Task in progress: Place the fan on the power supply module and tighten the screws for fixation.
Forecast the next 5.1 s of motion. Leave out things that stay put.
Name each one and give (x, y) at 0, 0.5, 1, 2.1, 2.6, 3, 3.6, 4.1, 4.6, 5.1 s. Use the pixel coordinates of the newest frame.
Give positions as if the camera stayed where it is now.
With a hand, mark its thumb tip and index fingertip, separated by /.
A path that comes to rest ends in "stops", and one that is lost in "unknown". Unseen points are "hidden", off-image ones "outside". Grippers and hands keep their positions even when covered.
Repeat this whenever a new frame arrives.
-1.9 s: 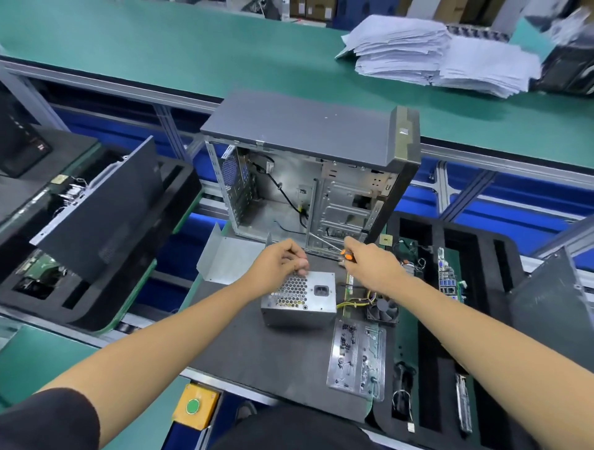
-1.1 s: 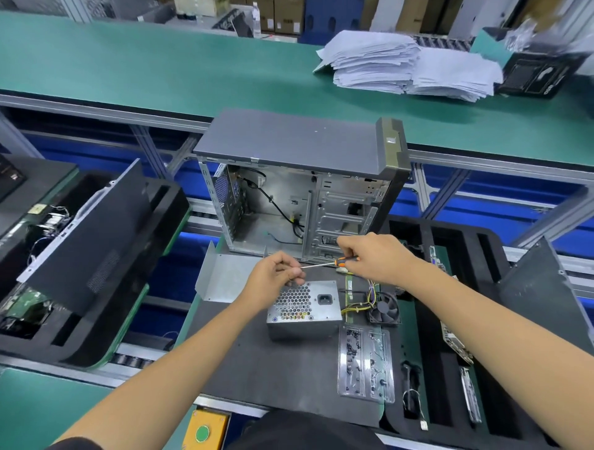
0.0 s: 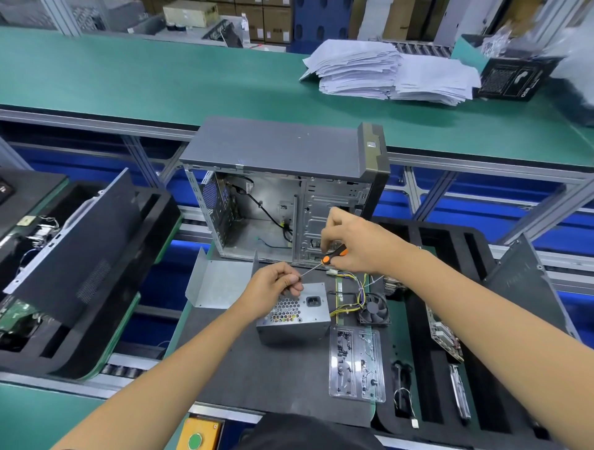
orange and black screwdriver: (326, 260) (332, 258) (336, 253) (342, 269) (339, 271) (336, 272) (334, 274) (329, 273) (324, 266) (326, 280)
left hand: (293, 276)/(297, 281) (307, 281)/(310, 283) (307, 275)/(311, 276) (323, 272)/(317, 282) (322, 275)/(320, 288) (322, 276)/(317, 285) (323, 275)/(319, 289) (322, 274)/(311, 288) stops
right hand: (333, 258)/(326, 254) (337, 251)/(334, 248) (342, 245)/(339, 243) (347, 263)/(343, 262) (344, 264)/(340, 264) (341, 265)/(338, 265) (341, 271)/(331, 265) (338, 264)/(324, 263) (328, 265)/(318, 264) (324, 269)/(323, 264)

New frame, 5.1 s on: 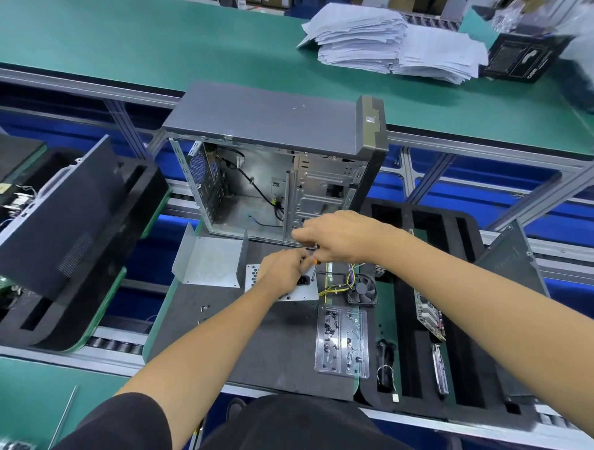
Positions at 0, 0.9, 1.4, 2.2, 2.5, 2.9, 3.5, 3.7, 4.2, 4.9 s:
orange and black screwdriver: (316, 260) (313, 256) (311, 245) (308, 245) (314, 251) (313, 251) (319, 250) (319, 259) stops
left hand: (308, 255)/(301, 267) (303, 260)/(297, 268) (301, 262)/(298, 270) (297, 268)/(298, 271) (308, 258)/(299, 270) (295, 268)/(299, 269) (303, 260)/(298, 269) (306, 258)/(300, 266) (300, 264)/(298, 268) (304, 261)/(298, 268)
right hand: (314, 249)/(313, 243) (316, 249)/(303, 245) (309, 250)/(305, 242) (313, 248)/(299, 244) (316, 247)/(308, 244) (312, 254)/(313, 243) (314, 249)/(309, 242) (322, 254)/(309, 244) (317, 250)/(302, 246) (321, 253)/(306, 250)

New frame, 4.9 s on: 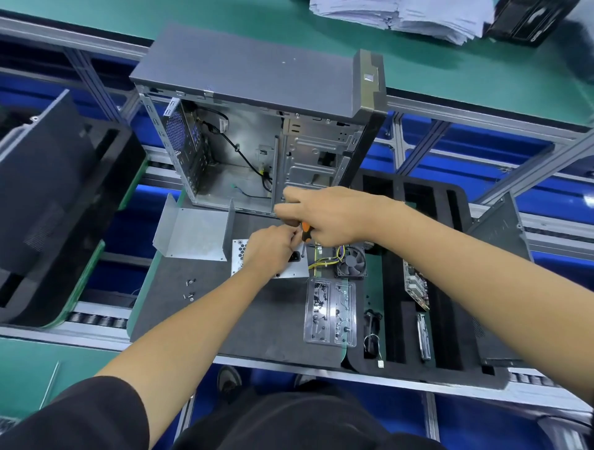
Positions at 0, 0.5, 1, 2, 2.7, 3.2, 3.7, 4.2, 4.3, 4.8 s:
orange and black screwdriver: (305, 232) (309, 229) (301, 239) (374, 258) (372, 263) (377, 258) (324, 214) (297, 209) (296, 208) (294, 202)
left hand: (294, 234)/(287, 242) (287, 240)/(289, 242) (282, 242)/(282, 248) (326, 288)/(326, 276) (316, 278)/(319, 284) (328, 271)/(335, 264) (285, 249)/(279, 242) (279, 246)/(273, 240) (280, 247)/(273, 242) (284, 240)/(279, 237)
right hand: (313, 226)/(296, 223) (303, 229)/(294, 214) (300, 237)/(285, 227) (370, 252)/(373, 251) (367, 259)/(372, 256) (373, 247)/(378, 246) (326, 197)/(330, 191) (298, 194)/(300, 188) (297, 192)/(299, 187) (293, 187)/(298, 184)

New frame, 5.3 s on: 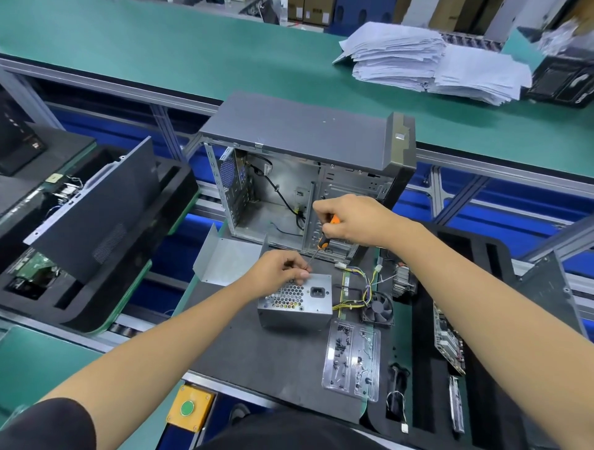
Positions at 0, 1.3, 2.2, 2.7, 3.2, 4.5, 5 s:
orange and black screwdriver: (326, 241) (317, 260) (315, 261) (313, 264) (309, 259) (309, 267) (303, 268)
left hand: (307, 274)/(307, 273) (319, 296)/(315, 289) (310, 268)/(300, 277) (315, 275)/(308, 280) (330, 277)/(320, 271) (320, 276)/(314, 280) (317, 274)/(314, 271)
right hand: (326, 228)/(329, 225) (316, 259)/(316, 250) (318, 262)/(310, 254) (312, 257)/(310, 255) (312, 259)/(301, 251) (314, 263)/(301, 261) (308, 265)/(299, 255)

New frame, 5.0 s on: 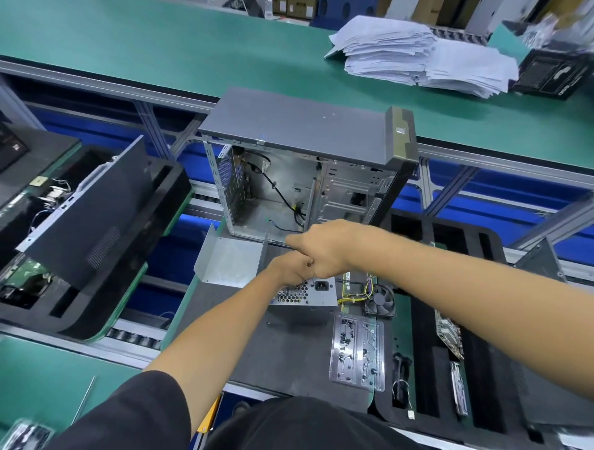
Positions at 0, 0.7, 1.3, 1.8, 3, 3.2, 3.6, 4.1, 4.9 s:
orange and black screwdriver: (310, 264) (317, 260) hidden hidden (393, 278) (388, 283) (397, 282) (402, 254) (296, 240)
small black cooling fan: (380, 300) (380, 300) (380, 300) (380, 300) (380, 300) (380, 300) (381, 303) (395, 280) (304, 280)
left hand: (321, 269)/(316, 266) (330, 270)/(312, 273) (326, 274)/(316, 267) (311, 277)/(300, 264) (296, 328)/(289, 314) (293, 329)/(285, 320) (295, 332)/(285, 322) (297, 329)/(295, 315) (309, 281)/(304, 253)
right hand: (315, 261)/(306, 251) (319, 251)/(299, 243) (312, 251)/(310, 244) (313, 259)/(308, 259) (387, 290)/(390, 297) (382, 299)/(386, 304) (391, 301)/(395, 305) (406, 268)/(409, 270) (306, 265)/(307, 260)

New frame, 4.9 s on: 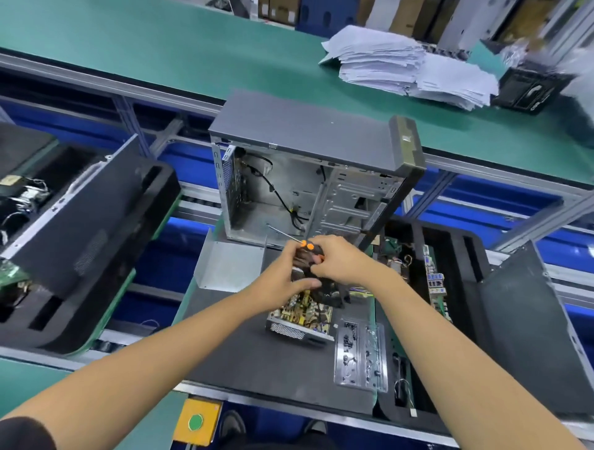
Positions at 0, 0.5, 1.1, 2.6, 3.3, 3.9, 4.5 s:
orange and black screwdriver: (305, 244) (314, 267) (320, 282) (333, 275) (322, 297) (328, 290) (337, 282)
small black cooling fan: (320, 284) (291, 294) (301, 298) (300, 283) (300, 315) (301, 318) hidden
left hand: (319, 285)/(313, 256) (281, 299)/(281, 292) (295, 296)/(298, 291) (296, 292)/(293, 283) (289, 323)/(295, 312) (298, 323)/(289, 322) (338, 323)/(335, 308)
right hand: (315, 269)/(317, 264) (313, 278)/(314, 288) (316, 289)/(318, 297) (332, 295)/(337, 293) (328, 311)/(329, 311) (331, 305)/(331, 306) (335, 302)/(334, 304)

